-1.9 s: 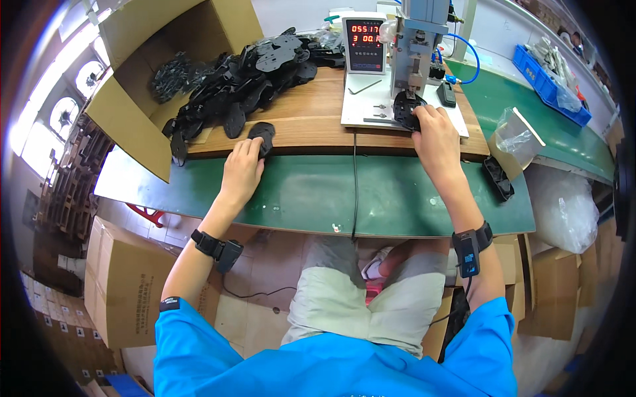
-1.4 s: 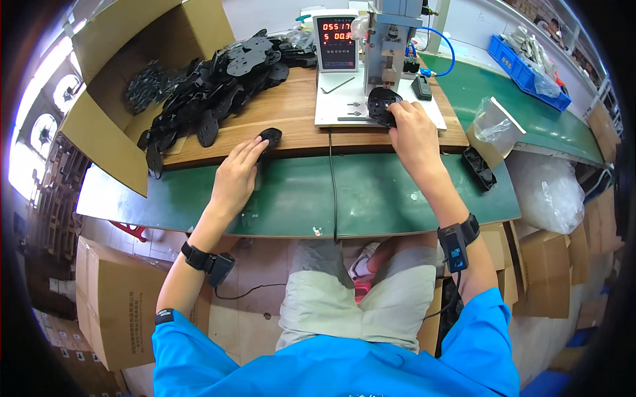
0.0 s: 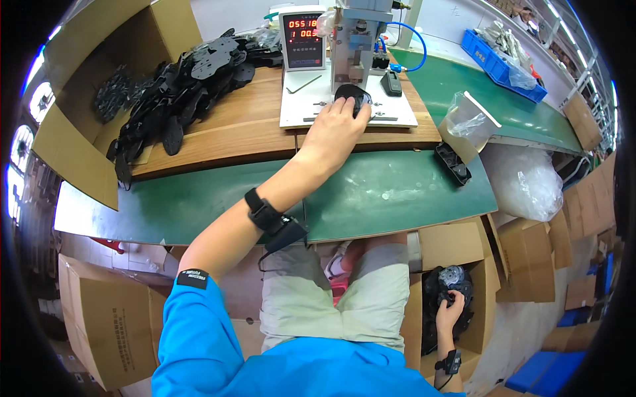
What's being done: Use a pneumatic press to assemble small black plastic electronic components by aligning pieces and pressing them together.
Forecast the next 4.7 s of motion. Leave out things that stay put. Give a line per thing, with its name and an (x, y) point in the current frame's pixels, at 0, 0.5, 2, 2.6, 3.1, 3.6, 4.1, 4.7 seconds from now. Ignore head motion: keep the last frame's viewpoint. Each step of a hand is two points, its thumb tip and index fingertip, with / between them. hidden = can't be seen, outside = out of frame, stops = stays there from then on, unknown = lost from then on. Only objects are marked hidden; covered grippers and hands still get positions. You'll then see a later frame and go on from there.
black oval plastic plate: (447, 296) (443, 277) hidden hidden hidden hidden hidden hidden
black oval plastic plate: (352, 99) (352, 102) (353, 105) (352, 104) (383, 190) (449, 296) (450, 283) (451, 271)
black oval plastic plate: hidden hidden (169, 136) (217, 147) (241, 150) (352, 102) (357, 101) (352, 103)
left hand: (347, 126)/(360, 108) (347, 126)/(362, 104) (182, 144)/(155, 129) (223, 155)/(212, 136) (238, 175)/(247, 145) (346, 123)/(366, 111) (343, 119)/(365, 107) (344, 122)/(364, 106)
right hand: (446, 302)/(451, 293) (447, 285)/(449, 272) (369, 128)/(364, 110) (369, 126)/(362, 110) (399, 207)/(401, 188) (444, 299)/(448, 292) (448, 296)/(452, 287) (448, 285)/(453, 275)

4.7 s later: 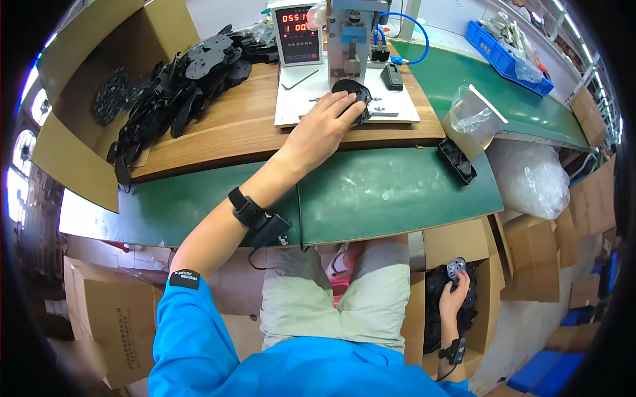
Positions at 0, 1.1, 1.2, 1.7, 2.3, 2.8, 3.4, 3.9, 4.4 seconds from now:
black oval plastic plate: (352, 98) (352, 95) (344, 94) (349, 100) (353, 98) (350, 99) (357, 100) (352, 99) (400, 240)
black oval plastic plate: hidden hidden hidden hidden hidden hidden (199, 96) (261, 90) (299, 104)
left hand: (343, 119)/(364, 101) (327, 122)/(342, 91) (321, 123)/(334, 90) (296, 106)/(290, 83) (304, 109)/(296, 86) (206, 99)/(184, 90) (216, 96)/(187, 80) (276, 105)/(258, 80) (286, 124)/(296, 99)
right hand: (452, 285)/(458, 275) (344, 112)/(344, 103) (342, 112)/(342, 105) (362, 115)/(352, 108) (367, 123)/(356, 106) (365, 124)/(354, 107) (371, 125)/(361, 107) (366, 125)/(356, 108) (407, 261)/(408, 247)

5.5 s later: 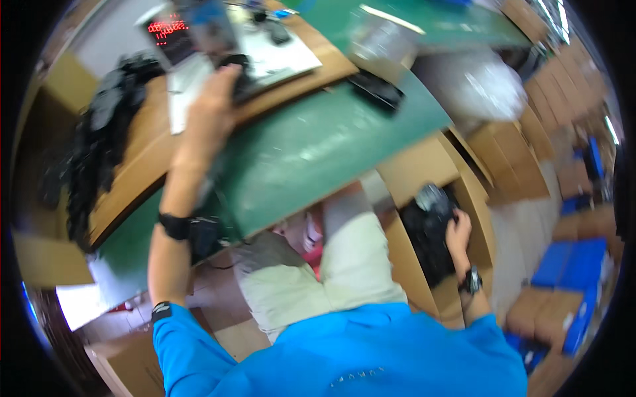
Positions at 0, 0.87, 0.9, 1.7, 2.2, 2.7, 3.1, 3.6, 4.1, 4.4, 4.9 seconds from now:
black oval plastic plate: (452, 215) (441, 208) (440, 211) hidden hidden hidden hidden hidden hidden hidden hidden
black oval plastic plate: (236, 75) (232, 76) (232, 75) (234, 78) (242, 77) (240, 73) (242, 75) (242, 77) (462, 231) (453, 242) hidden
left hand: (225, 99)/(237, 71) (221, 98)/(233, 64) (222, 97)/(233, 63) (238, 105)/(230, 75) (242, 109)/(232, 74) (209, 96)/(195, 84) (205, 97)/(196, 88) (208, 98)/(198, 89) (183, 89)/(182, 81) (193, 90)/(194, 82) (215, 97)/(212, 86)
right hand: (453, 222)/(455, 212) (428, 225)/(431, 215) (430, 227)/(433, 218) (265, 103)/(241, 77) (268, 91)/(255, 77) (266, 90)/(251, 76) (267, 92)/(252, 77) (267, 97)/(251, 76) (457, 229)/(461, 224) (448, 245)/(458, 235) (328, 228)/(317, 210)

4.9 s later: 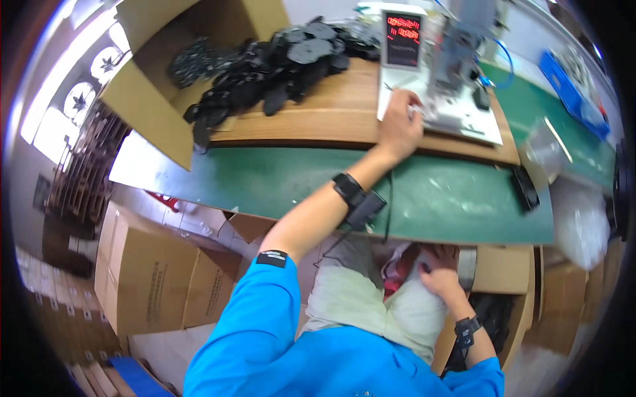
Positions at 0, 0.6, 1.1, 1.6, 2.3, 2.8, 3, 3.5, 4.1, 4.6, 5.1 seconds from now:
black oval plastic plate: hidden hidden hidden hidden hidden (260, 87) (252, 92) (308, 153) (426, 158) (446, 112) (444, 112)
black oval plastic plate: (275, 98) (275, 98) (275, 98) (275, 98) (275, 98) (275, 98) (275, 98) (275, 98) (275, 98) (294, 113) (298, 118)
dark grey plastic plate: hidden hidden hidden hidden (241, 100) (251, 111) stops
left hand: (414, 110)/(416, 100) (414, 121)/(415, 110) (302, 79)/(284, 60) (227, 111)/(205, 110) (247, 105)/(225, 109) (268, 93)/(245, 84) (252, 94)/(239, 91) (294, 173)/(290, 161) (345, 163)/(341, 132) (315, 149)/(308, 125) (313, 150)/(306, 126)
right hand: (420, 267)/(421, 247) (408, 251)/(407, 240) (410, 246)/(410, 239) (407, 246)/(407, 241) (408, 248)/(406, 242) (410, 244)/(409, 238) (412, 245)/(410, 238) (412, 270)/(411, 263) (443, 183)/(431, 150) (457, 134)/(448, 111) (454, 137)/(444, 113)

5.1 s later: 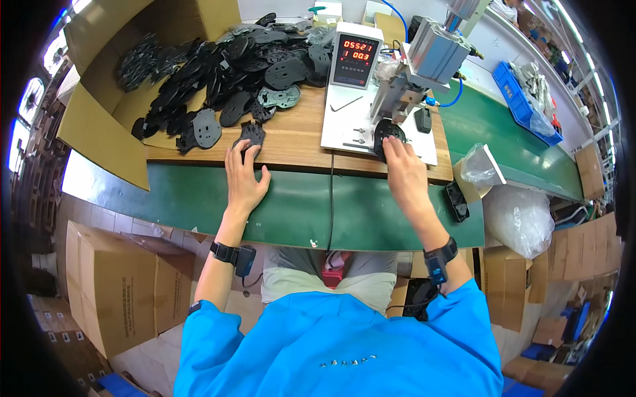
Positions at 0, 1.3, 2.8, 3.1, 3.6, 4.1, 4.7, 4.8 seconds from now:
black oval plastic plate: (389, 139) (387, 137) (386, 136) (384, 136) (401, 150) (426, 309) (445, 310) hidden
black oval plastic plate: (249, 140) (275, 153) (276, 149) (273, 154) (351, 146) (386, 136) (392, 139) (385, 139)
left hand: (263, 168)/(257, 147) (263, 168)/(267, 149) (268, 167)/(272, 152) (264, 171)/(273, 152) (326, 169)/(352, 155) (374, 153)/(393, 143) stops
right hand: (395, 162)/(389, 140) (395, 153)/(388, 142) (393, 154)/(387, 141) (392, 154)/(386, 143) (404, 172)/(403, 155) (425, 318)/(431, 308) (442, 314)/(451, 306) (440, 303)/(447, 294)

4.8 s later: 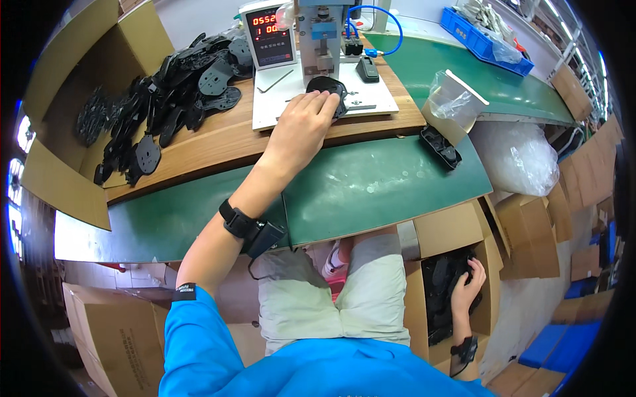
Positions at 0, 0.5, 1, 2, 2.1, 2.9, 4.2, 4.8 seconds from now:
black oval plastic plate: (326, 95) (330, 96) (328, 96) (327, 95) (328, 95) (331, 95) (468, 289) (472, 286)
black oval plastic plate: (221, 99) (221, 99) (224, 96) (231, 91) (233, 91) (227, 124) stops
black oval plastic plate: hidden hidden hidden hidden hidden (242, 68) (331, 91) (330, 92)
left hand: (324, 115)/(333, 98) (317, 121)/(331, 79) (231, 85)/(208, 65) (245, 106)/(238, 80) (247, 108)/(241, 81) (248, 83)/(239, 78) (328, 109)/(339, 95) (328, 114)/(342, 96)
right hand: (467, 277)/(471, 265) (353, 141)/(340, 105) (344, 118)/(332, 101) (345, 117)/(333, 103) (345, 117)/(332, 103) (346, 116)/(335, 103) (463, 298)/(464, 288) (470, 293)/(474, 284)

